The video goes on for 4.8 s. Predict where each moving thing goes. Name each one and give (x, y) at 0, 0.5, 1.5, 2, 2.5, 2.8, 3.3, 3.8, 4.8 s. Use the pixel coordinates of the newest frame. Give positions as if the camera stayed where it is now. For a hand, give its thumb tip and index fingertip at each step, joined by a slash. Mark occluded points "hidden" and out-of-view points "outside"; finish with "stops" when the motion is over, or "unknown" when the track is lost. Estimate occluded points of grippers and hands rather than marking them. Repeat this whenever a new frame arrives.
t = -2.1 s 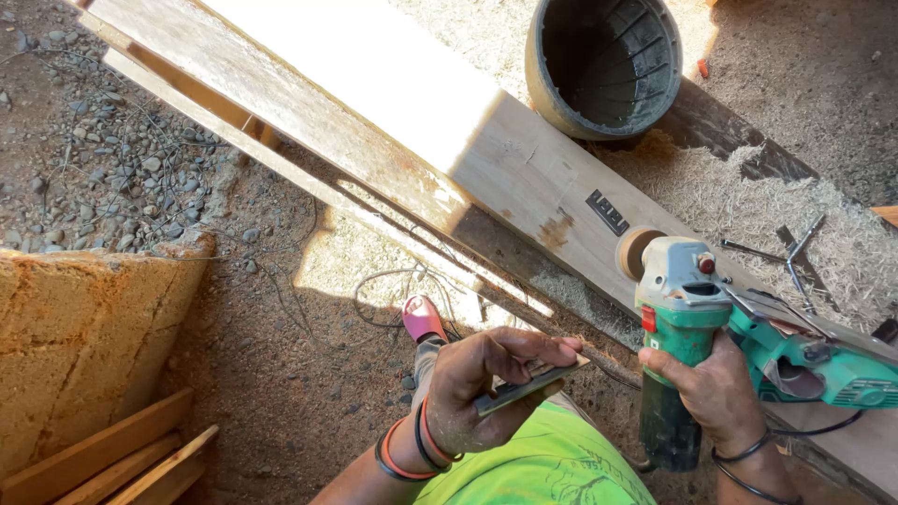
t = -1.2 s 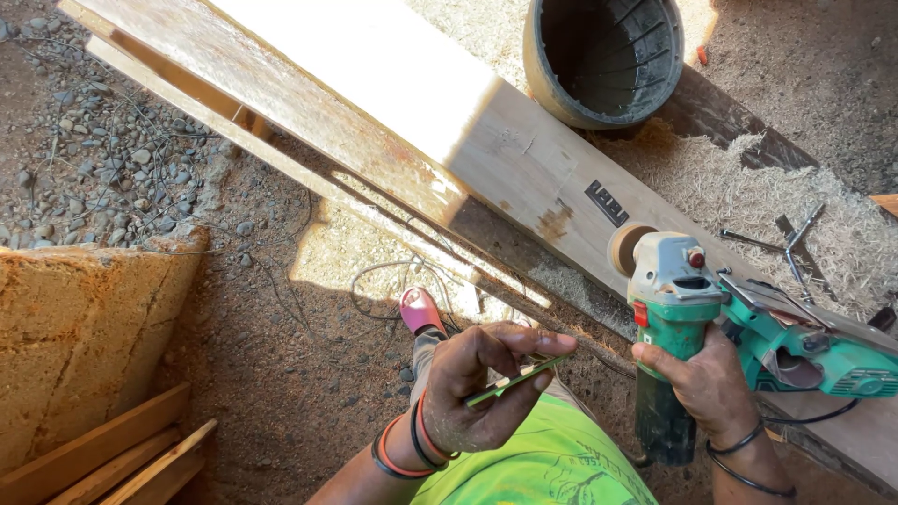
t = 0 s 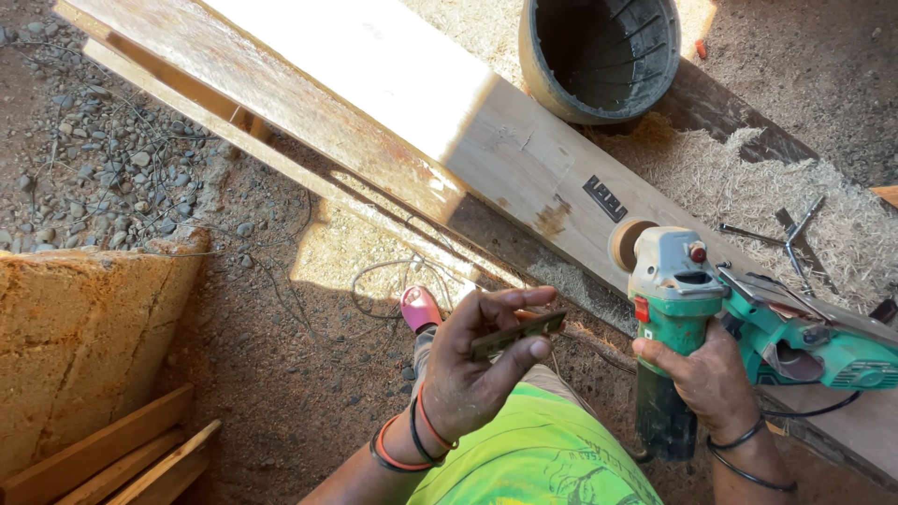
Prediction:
left hand: (535, 339)/(518, 326) (505, 314)/(503, 296) (513, 328)/(508, 311) (517, 345)/(519, 334) (522, 352)/(527, 342) (510, 340)/(511, 326) (554, 383)/(560, 381) (527, 348)/(528, 336) (565, 386)/(562, 350)
right hand: (640, 342)/(675, 290) (643, 344)/(670, 296) (645, 344)/(670, 299) (645, 346)/(672, 301) (646, 348)/(674, 301) (646, 353)/(674, 307) (649, 360)/(671, 324) (646, 366)/(668, 327) (656, 388)/(685, 352)

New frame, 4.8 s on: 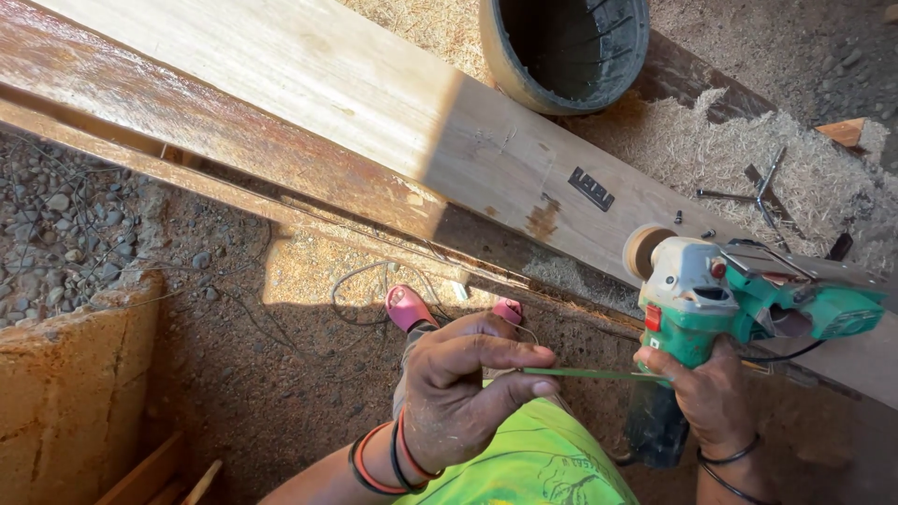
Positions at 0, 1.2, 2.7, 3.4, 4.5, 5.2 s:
slotted metal planer blade: (591, 189) (591, 189) (591, 189) (582, 180) hidden (538, 23)
left hand: (552, 389)/(542, 354) (549, 400)/(541, 375) (455, 210)/(448, 223) (535, 195)/(533, 191) (454, 58)/(449, 55) (496, 22)/(483, 20)
right hand: (648, 352)/(669, 310) (639, 350)/(666, 301) (679, 282)/(681, 248) (672, 276)/(671, 251) (672, 259)/(668, 230) (677, 262)/(670, 234)

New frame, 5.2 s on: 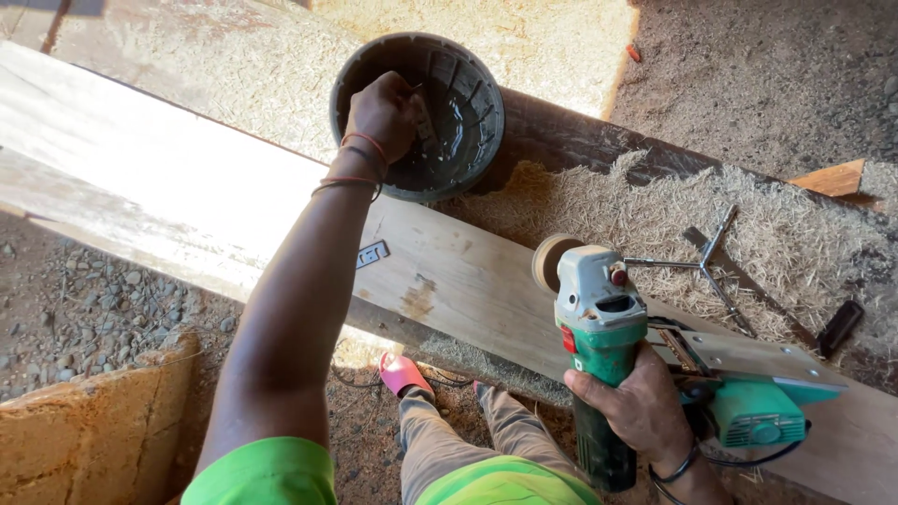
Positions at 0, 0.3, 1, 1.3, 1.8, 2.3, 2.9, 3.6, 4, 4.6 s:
slotted metal planer blade: (422, 123) (404, 126) (440, 340) (433, 338) (410, 342) (408, 343) (406, 344) (400, 350) stops
left hand: (419, 98)/(409, 96) (384, 121)/(381, 110) (436, 351)/(439, 347) (440, 347)/(438, 347) (426, 354)/(419, 355) stops
right hand: (571, 376)/(583, 334) (573, 384)/(585, 342) (541, 406)/(557, 352) (518, 404)/(535, 350) (508, 403)/(524, 353) (504, 407)/(521, 356) (501, 409)/(520, 349) (486, 427)/(505, 366) (480, 431)/(499, 368) (487, 427)/(507, 366)

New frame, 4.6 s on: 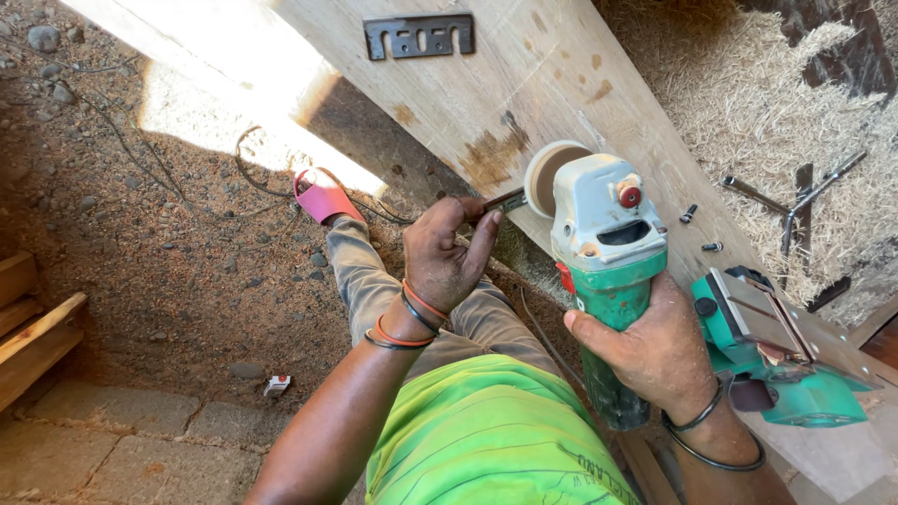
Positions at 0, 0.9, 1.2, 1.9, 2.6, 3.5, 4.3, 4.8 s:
right hand: (571, 319)/(603, 252) (586, 312)/(619, 245) (591, 309)/(626, 238) (606, 307)/(640, 243) (598, 307)/(626, 245) (589, 310)/(624, 242) (559, 324)/(595, 259) (572, 318)/(607, 253)

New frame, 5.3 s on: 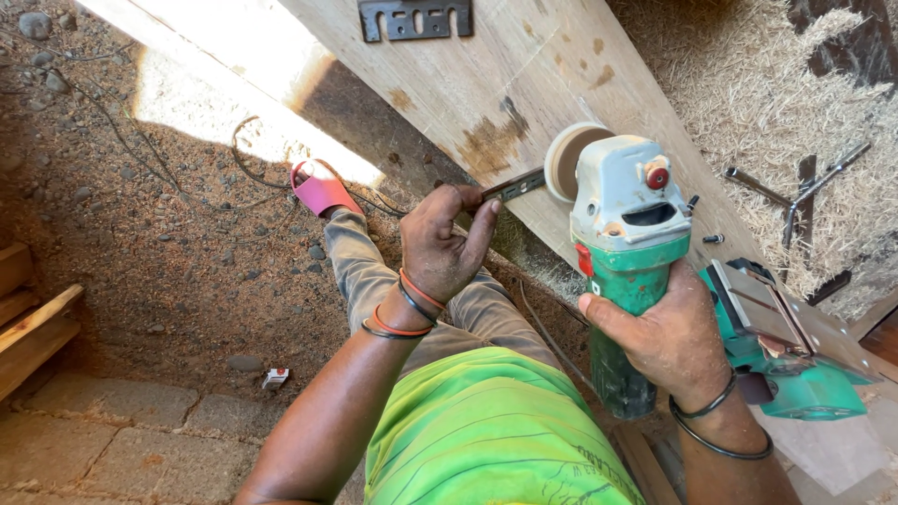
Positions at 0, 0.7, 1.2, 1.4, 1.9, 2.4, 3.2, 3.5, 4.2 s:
slotted metal planer blade: (516, 184) (514, 186) (500, 190) (503, 191) (510, 188) (516, 185) (523, 183) (520, 184) (499, 191)
right hand: (585, 301)/(625, 232) (578, 305)/(614, 237) (559, 314)/(594, 245) (563, 311)/(600, 242) (572, 307)/(608, 239) (583, 303)/(620, 234) (607, 295)/(628, 240) (593, 296)/(622, 233) (558, 312)/(593, 243)

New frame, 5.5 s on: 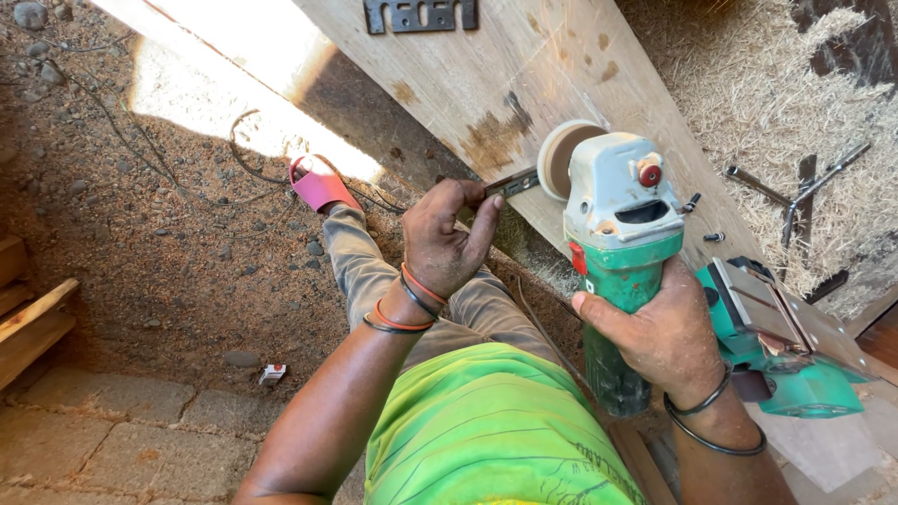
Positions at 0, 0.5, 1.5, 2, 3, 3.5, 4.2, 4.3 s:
right hand: (580, 300)/(615, 231) (592, 293)/(623, 228) (599, 293)/(629, 232) (570, 304)/(607, 239) (584, 297)/(619, 230) (601, 290)/(630, 233) stops

